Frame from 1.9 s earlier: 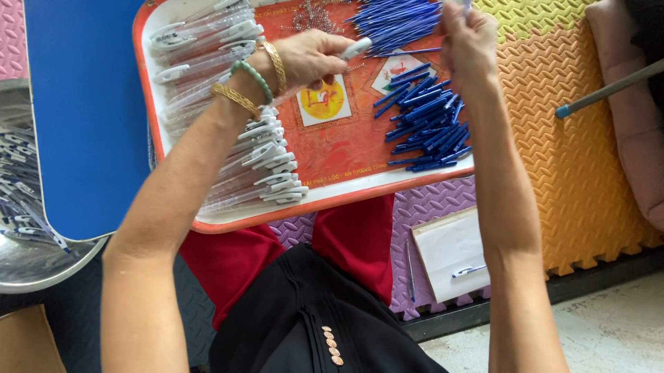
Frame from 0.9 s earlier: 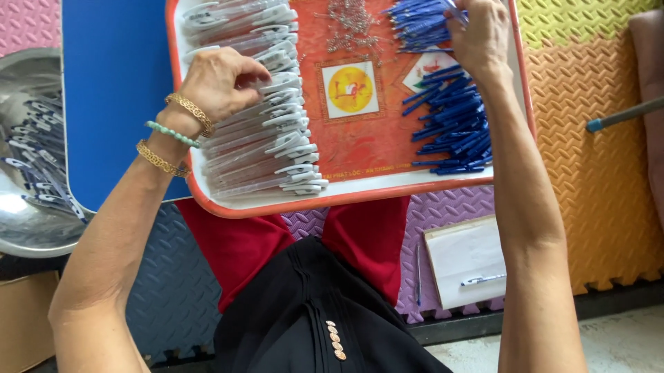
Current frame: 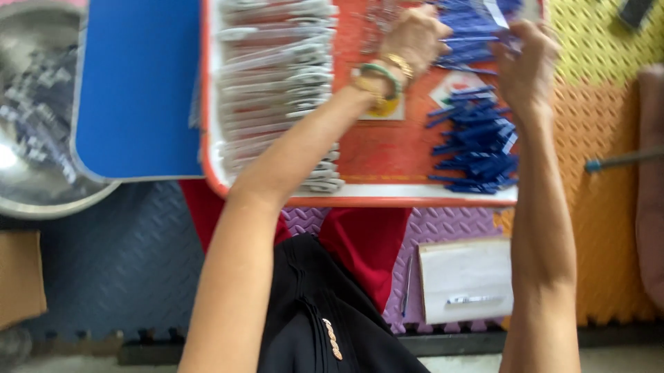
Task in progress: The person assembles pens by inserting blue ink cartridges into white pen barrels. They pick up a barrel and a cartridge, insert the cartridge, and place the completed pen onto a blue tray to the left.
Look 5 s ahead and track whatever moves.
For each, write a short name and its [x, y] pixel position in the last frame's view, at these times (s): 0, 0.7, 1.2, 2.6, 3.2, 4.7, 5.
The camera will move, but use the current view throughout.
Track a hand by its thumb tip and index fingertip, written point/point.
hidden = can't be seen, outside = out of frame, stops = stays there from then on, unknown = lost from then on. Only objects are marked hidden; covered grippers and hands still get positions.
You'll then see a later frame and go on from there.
white and blue pen: [498, 18] [474, 42] [386, 64] [434, 159] [429, 173] [535, 78] [550, 105]
white and blue pen: hidden hidden [164, 61] [337, 146] [341, 154] [359, 156] [363, 157]
left hand: [445, 47]/[445, 39] [202, 96]/[195, 81] [169, 92]/[156, 54] [344, 163]/[351, 131] [351, 171]/[355, 136] [362, 163]/[381, 146] [365, 169]/[383, 150]
right hand: [495, 42]/[501, 31] [465, 81]/[464, 82] [401, 89]/[405, 85] [366, 139]/[375, 136] [356, 148]/[368, 150] [499, 86]/[481, 102] [524, 124]/[515, 137]

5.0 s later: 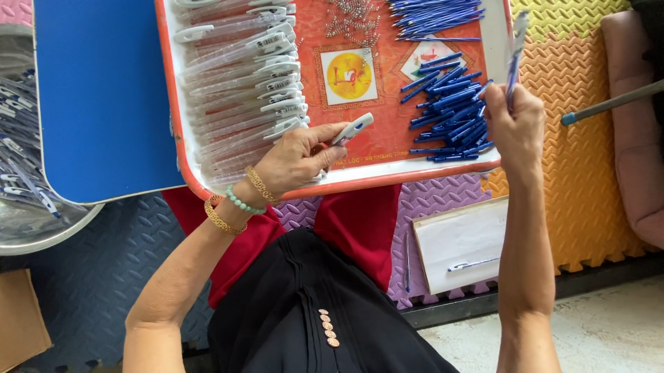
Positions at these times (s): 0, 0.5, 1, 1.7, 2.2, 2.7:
white and blue pen: [515, 60] [403, 86] [405, 59] [477, 29] [509, 24] [507, 13]
white and blue pen: [340, 139] [347, 129] [362, 76] [325, 34] [317, 36] [309, 37]
blue ink cartridge: hidden hidden hidden [406, 58] [438, 36] [443, 16]
left hand: [344, 151]/[359, 129] [355, 136]/[362, 126] [346, 58]/[340, 63] [299, 17]/[299, 34] [326, 49]/[306, 53] [299, 31]/[294, 44]
right hand: [493, 83]/[486, 97] [380, 117]/[372, 113] [384, 77]/[371, 78] [441, 59]/[437, 60] [474, 39]/[469, 40] [483, 26]/[472, 21]

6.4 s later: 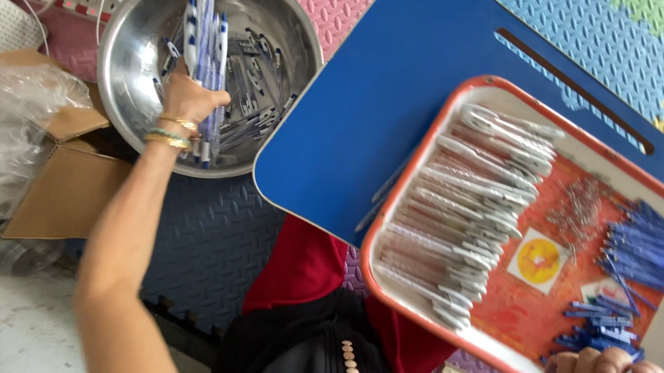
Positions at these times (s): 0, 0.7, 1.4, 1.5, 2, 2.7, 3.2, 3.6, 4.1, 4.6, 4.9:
bunch of white and blue pens: [205, 73] [384, 153] [378, 162] stops
white and blue pen: hidden hidden [349, 307] [349, 307] [384, 332] [433, 367] [453, 358] [465, 360] [471, 342] [491, 360] [487, 353]
left hand: [234, 99]/[209, 68] [395, 173]/[361, 93] [313, 285]/[304, 269] [322, 294]/[335, 283] [377, 272]/[382, 273] [430, 349]/[449, 331] [449, 327]/[468, 326] [458, 330]/[473, 325] [466, 318]/[478, 314] [487, 324]/[503, 327] [484, 323]/[498, 317]
right hand: outside outside outside outside outside outside outside [499, 370]/[505, 372] [499, 366]/outside [532, 371]/outside [524, 365]/[532, 372]

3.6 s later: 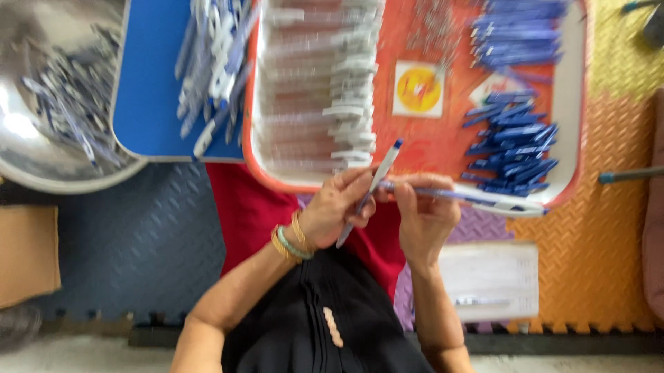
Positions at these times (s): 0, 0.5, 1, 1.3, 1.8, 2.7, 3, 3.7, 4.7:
white and blue pen: [467, 199] [447, 231] [486, 187] [479, 187] [437, 247] [627, 105] [581, 124] [535, 98] [571, 59]
white and blue pen: [370, 191] [374, 176] [384, 175] [382, 173] [397, 160] [398, 172] [397, 158] [413, 86] [354, 58]
left hand: [368, 176]/[380, 166] [374, 165]/[385, 157] [382, 154]/[399, 150] [381, 156]/[395, 147] [390, 160]/[399, 144] [391, 176]/[401, 184] [393, 167]/[410, 153] [407, 71]/[399, 77] [350, 64]/[352, 57]
right hand: [395, 180]/[405, 182] [394, 177]/[399, 182] [418, 163]/[428, 165] [409, 162]/[421, 166] [400, 181]/[404, 192] [585, 105]/[549, 135] [567, 127]/[563, 141] [470, 115]/[463, 107] [553, 46]/[559, 64]

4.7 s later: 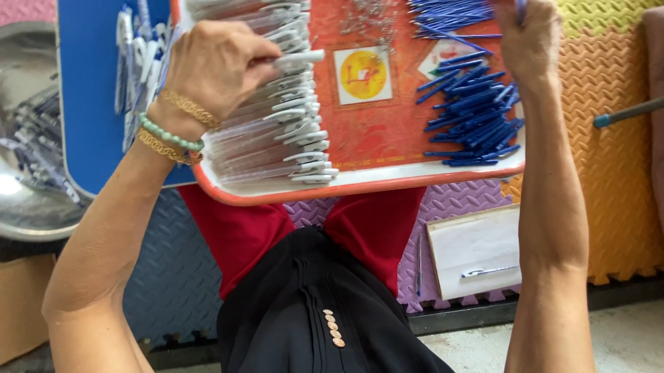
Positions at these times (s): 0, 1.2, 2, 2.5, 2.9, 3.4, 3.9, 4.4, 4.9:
white and blue pen: [520, 10] [439, 109] [404, 101] [361, 95] [483, 142] [453, 151] [438, 159] [431, 158] [457, 182]
white and blue pen: hidden hidden [342, 163] [355, 140] [348, 149] [344, 154] [341, 159] [339, 158] [339, 164]
left hand: [279, 68]/[279, 61] [188, 108]/[168, 106] [313, 246]/[324, 169] [356, 160]/[354, 122] [356, 160]/[357, 109] [351, 165]/[356, 122] [352, 170]/[358, 129] [349, 168]/[348, 130] [352, 168]/[354, 135]
right hand: [500, 1]/[509, 19] [400, 112]/[391, 108] [350, 137]/[340, 127] [361, 132]/[350, 103] [449, 121]/[402, 137] [375, 137]/[386, 136] [357, 145]/[372, 143] [347, 145]/[363, 144] [369, 147]/[366, 163]

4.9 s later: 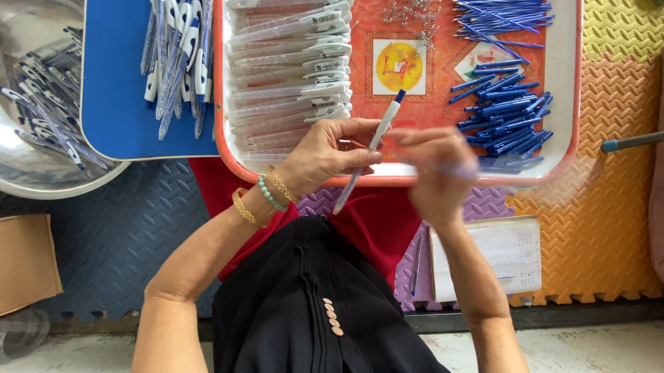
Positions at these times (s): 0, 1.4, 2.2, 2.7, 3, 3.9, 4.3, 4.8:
white and blue pen: [498, 178] [541, 38] [585, 26] [602, 13] [616, 2] [507, 37] [525, 81] [507, 98]
white and blue pen: [370, 150] [380, 162] hidden hidden [258, 38] [290, 91] [291, 130] [300, 135]
blue pen plunger: hidden [450, 97] [449, 134] stops
left hand: [384, 155]/[388, 123] [409, 164]/[439, 106] [415, 24]/[416, 22] unknown
right hand: [411, 135]/[404, 151] [507, 67]/[485, 75] [567, 1]/[556, 17] [560, 3]/[553, 11] [588, 18]/[572, 17] [488, 79]/[466, 88] [522, 97]/[480, 108] [500, 110]/[466, 125]

